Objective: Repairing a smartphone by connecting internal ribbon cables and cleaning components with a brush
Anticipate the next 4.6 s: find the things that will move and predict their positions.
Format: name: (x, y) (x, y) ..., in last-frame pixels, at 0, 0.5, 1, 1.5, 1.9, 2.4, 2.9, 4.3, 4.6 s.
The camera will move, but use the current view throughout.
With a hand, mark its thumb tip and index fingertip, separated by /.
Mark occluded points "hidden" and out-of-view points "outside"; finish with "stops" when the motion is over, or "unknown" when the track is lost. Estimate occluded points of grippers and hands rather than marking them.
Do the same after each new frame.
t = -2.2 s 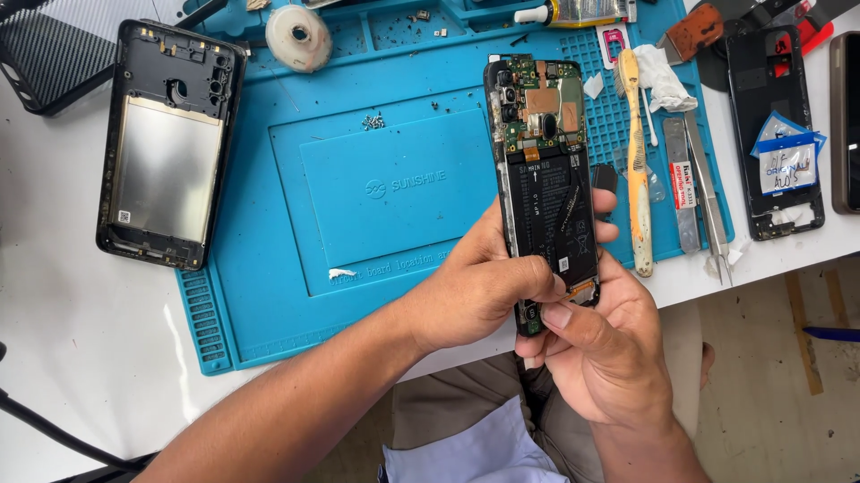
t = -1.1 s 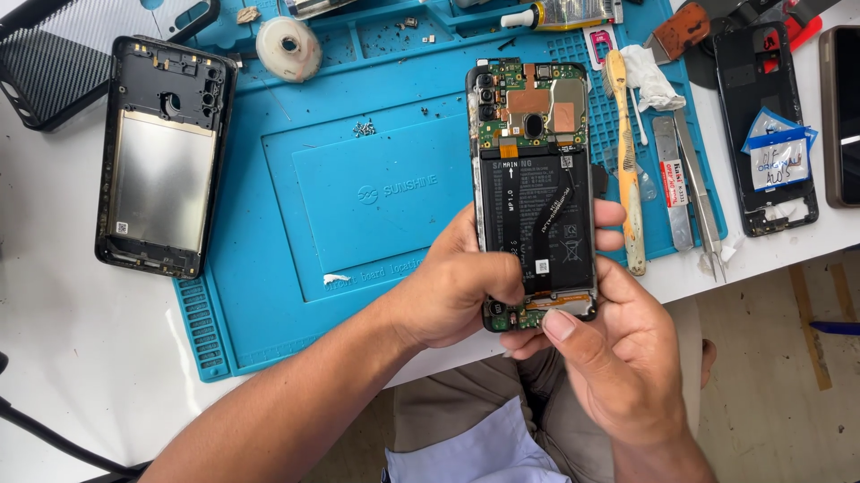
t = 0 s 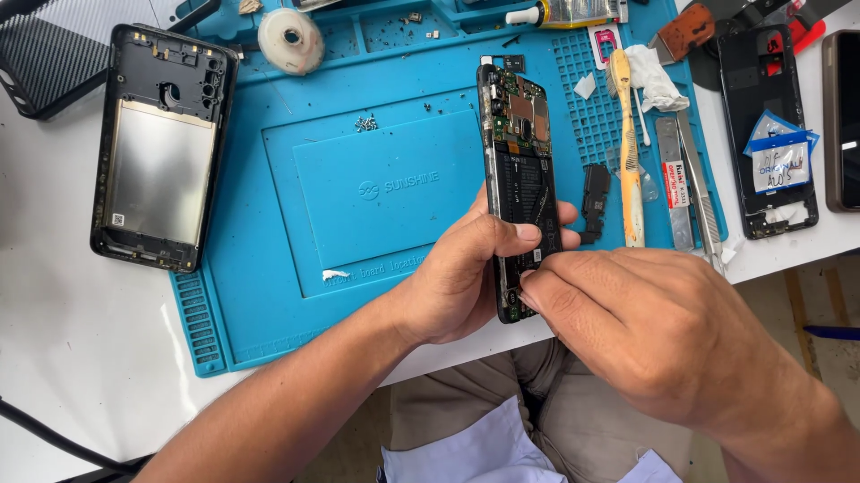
opened smartphone with exposed battery: (521, 193) (518, 191) (519, 192) (523, 192) (539, 197) stops
black ribbon cable with orange ends: (513, 200) (510, 195) (511, 196) (509, 196) (528, 210) (528, 215) (527, 214) (517, 191) (519, 201)
left hand: (528, 236)/(546, 185) (523, 228)/(543, 185) (522, 227)/(546, 183) (527, 224)/(570, 206) (543, 255)/(580, 198) (544, 262)/(582, 202) (542, 255)/(576, 208) (537, 200)/(570, 214) (535, 218)/(576, 211)
right hand: (543, 284)/(538, 291) (531, 290)/(537, 289) (528, 300)/(533, 288) (579, 273)/(563, 257) (645, 158)/(664, 123) (653, 151)/(637, 135) (662, 145)/(663, 92) (532, 280)/(528, 269) (549, 278)/(534, 273)

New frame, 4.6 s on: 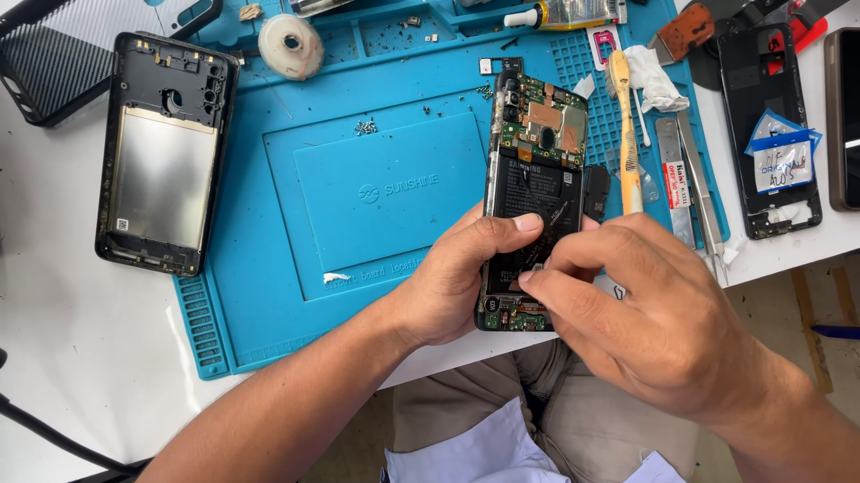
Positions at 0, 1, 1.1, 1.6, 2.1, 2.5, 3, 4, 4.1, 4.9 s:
opened smartphone with exposed battery: (533, 201) (497, 150) (494, 148) (494, 153) (506, 159) (506, 160) (507, 163) (477, 148) (475, 148) (439, 127)
yellow toothbrush: (629, 162) (629, 162) (629, 162) (629, 162) (629, 162) (629, 162) (629, 162) (629, 162) (629, 162) (553, 335)
small green charging circuit board: (516, 319) (484, 279) (483, 277) (484, 279) (496, 279) (495, 286) (510, 279) (525, 175) (523, 175) (497, 149)
black ribbon cable with orange ends: (517, 205) (510, 184) (477, 144) (480, 171) (493, 184) (499, 183) (509, 187) (468, 174) (465, 174) (447, 156)
left hand: (532, 223)/(574, 215) (498, 165)/(554, 166) (492, 160)/(552, 167) (485, 198)/(556, 171) (472, 251)/(562, 176) (497, 244)/(569, 182) (508, 220)/(561, 179) (524, 176)/(548, 149) (522, 173)/(543, 145) (488, 148)/(507, 111)
right hand: (546, 282)/(532, 277) (506, 285)/(508, 262) (505, 282)/(505, 262) (505, 282)/(502, 267) (518, 296)/(514, 271) (523, 297)/(516, 282) (535, 288)/(536, 269) (611, 197)/(606, 164) (625, 189)/(625, 161) (572, 377)/(572, 312)

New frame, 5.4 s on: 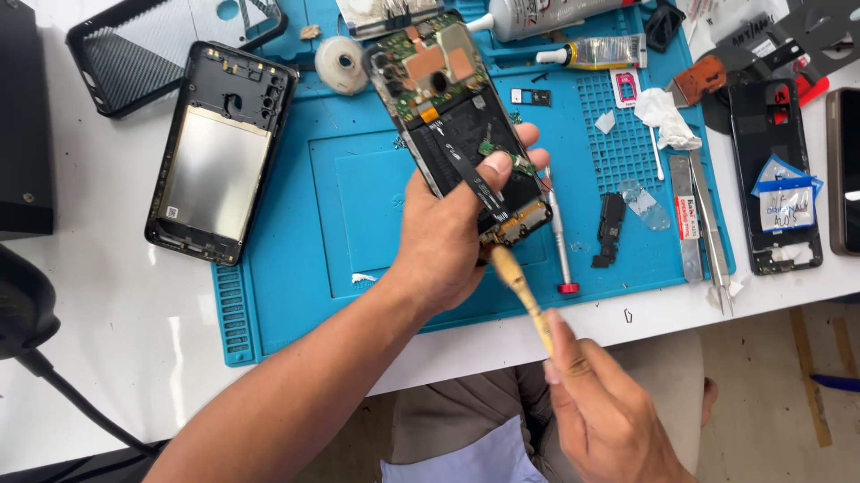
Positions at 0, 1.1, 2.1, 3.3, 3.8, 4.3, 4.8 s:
opened smartphone with exposed battery: (458, 134) (459, 135) (502, 158) (514, 170) stops
yellow toothbrush: (547, 335) (574, 333) (657, 207) stops
small green charging circuit board: (508, 158) (510, 153) (550, 187) (543, 263) (532, 274) (522, 280) (519, 280)
black ribbon cable with orange ends: (465, 168) (460, 160) (500, 186) (521, 180) (520, 186) stops
left hand: (508, 158)/(527, 132) (507, 152)/(528, 128) (548, 186)/(562, 157) (541, 177)/(570, 162) (544, 180)/(570, 162) (546, 187)/(573, 168) (547, 188)/(574, 171)
right hand: (552, 366)/(558, 311) (573, 374)/(583, 316) (656, 229)/(676, 185) (571, 264)/(576, 265) (554, 290)/(552, 288) (548, 288)/(535, 281) (544, 289)/(533, 280)

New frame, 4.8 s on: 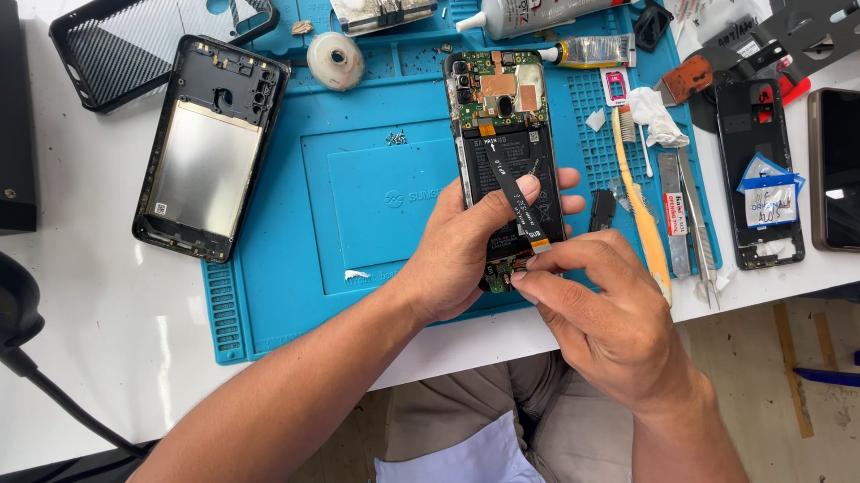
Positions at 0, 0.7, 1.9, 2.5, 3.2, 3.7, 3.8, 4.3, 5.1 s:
right hand: (531, 284)/(520, 276) (529, 284)/(517, 277) (532, 285)/(517, 279) (537, 283)/(516, 278) (535, 281)/(513, 282) (536, 282)/(516, 278) (534, 284)/(515, 279) (536, 284)/(513, 276) (514, 293)/(503, 278)

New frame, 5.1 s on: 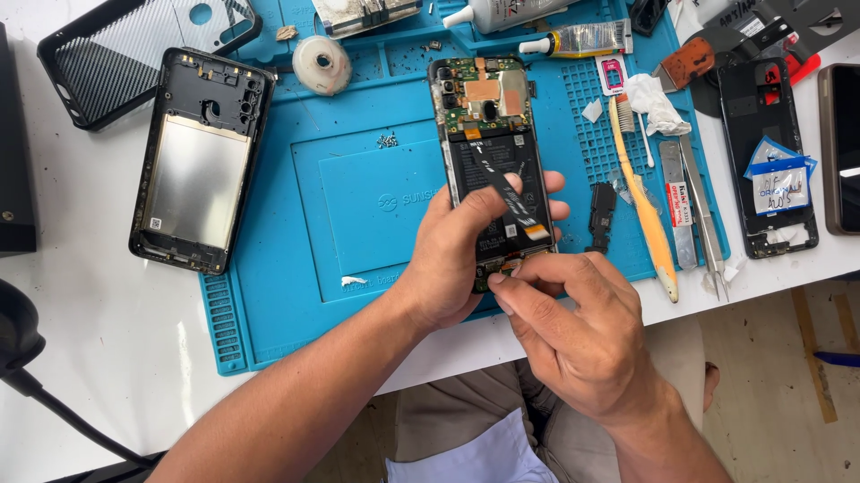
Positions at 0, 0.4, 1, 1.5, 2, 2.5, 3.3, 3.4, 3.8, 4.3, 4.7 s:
opened smartphone with exposed battery: (492, 173) (481, 167) (488, 165) (508, 164) (515, 168) (536, 169) (568, 164) (572, 164) (562, 168) (565, 170) (558, 169)
small green charging circuit board: (494, 272) (506, 270) (515, 280) (534, 279) (548, 279) (569, 280) (583, 289) (586, 291) (573, 285) (575, 292) (569, 292)
black ribbon cable with orange ends: (503, 185) (481, 178) (491, 196) (496, 199) (501, 198) (517, 201) (544, 203) (546, 203) (535, 201) (542, 208) (533, 206)
left hand: (511, 180)/(541, 172) (505, 178)/(541, 163) (520, 198)/(553, 170) (497, 270)/(580, 185) (528, 276)/(585, 198) (538, 270)/(547, 243) (565, 277)/(564, 239) (565, 283)/(569, 229) (547, 280)/(561, 239) (549, 292)/(563, 233) (542, 294)/(556, 226)
right hand: (509, 291)/(497, 277) (529, 313)/(525, 287) (503, 287)/(503, 317) (521, 287)/(514, 306) (532, 289)/(528, 314) (547, 289)/(547, 315) (557, 300)/(544, 296) (560, 301)/(546, 297) (547, 294)/(535, 299) (544, 297)/(527, 303) (537, 303)/(520, 301)

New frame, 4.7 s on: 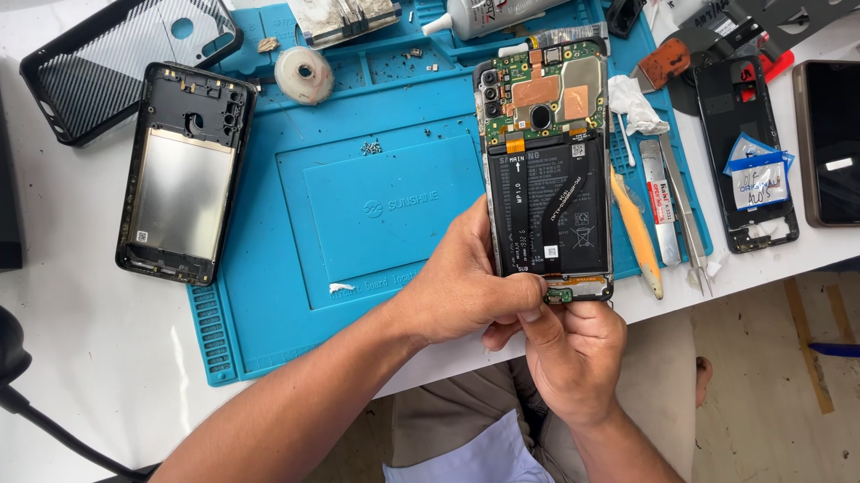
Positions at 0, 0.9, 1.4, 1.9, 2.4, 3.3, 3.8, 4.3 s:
opened smartphone with exposed battery: (543, 174) (538, 172) (477, 181) (446, 168) (448, 169) (439, 172) stops
small green charging circuit board: (558, 295) (551, 289) (520, 286) (499, 279) (498, 281) (509, 273) stops
black ribbon cable with orange ends: (519, 212) (512, 208) (464, 212) (457, 223) (459, 224) (444, 219) stops
left hand: (531, 299)/(542, 230) (523, 292)/(541, 206) (510, 205)/(549, 181) (503, 213)/(522, 146) (506, 215)/(522, 148) (490, 203)/(511, 147) (485, 207)/(514, 148) (480, 212)/(514, 147)
right hand: (527, 307)/(511, 305) (517, 304)/(512, 302) (509, 302)/(509, 311) (503, 295)/(512, 276) (504, 296)/(512, 275) (503, 309)/(505, 277) (538, 306)/(558, 284) (520, 291)/(534, 247)

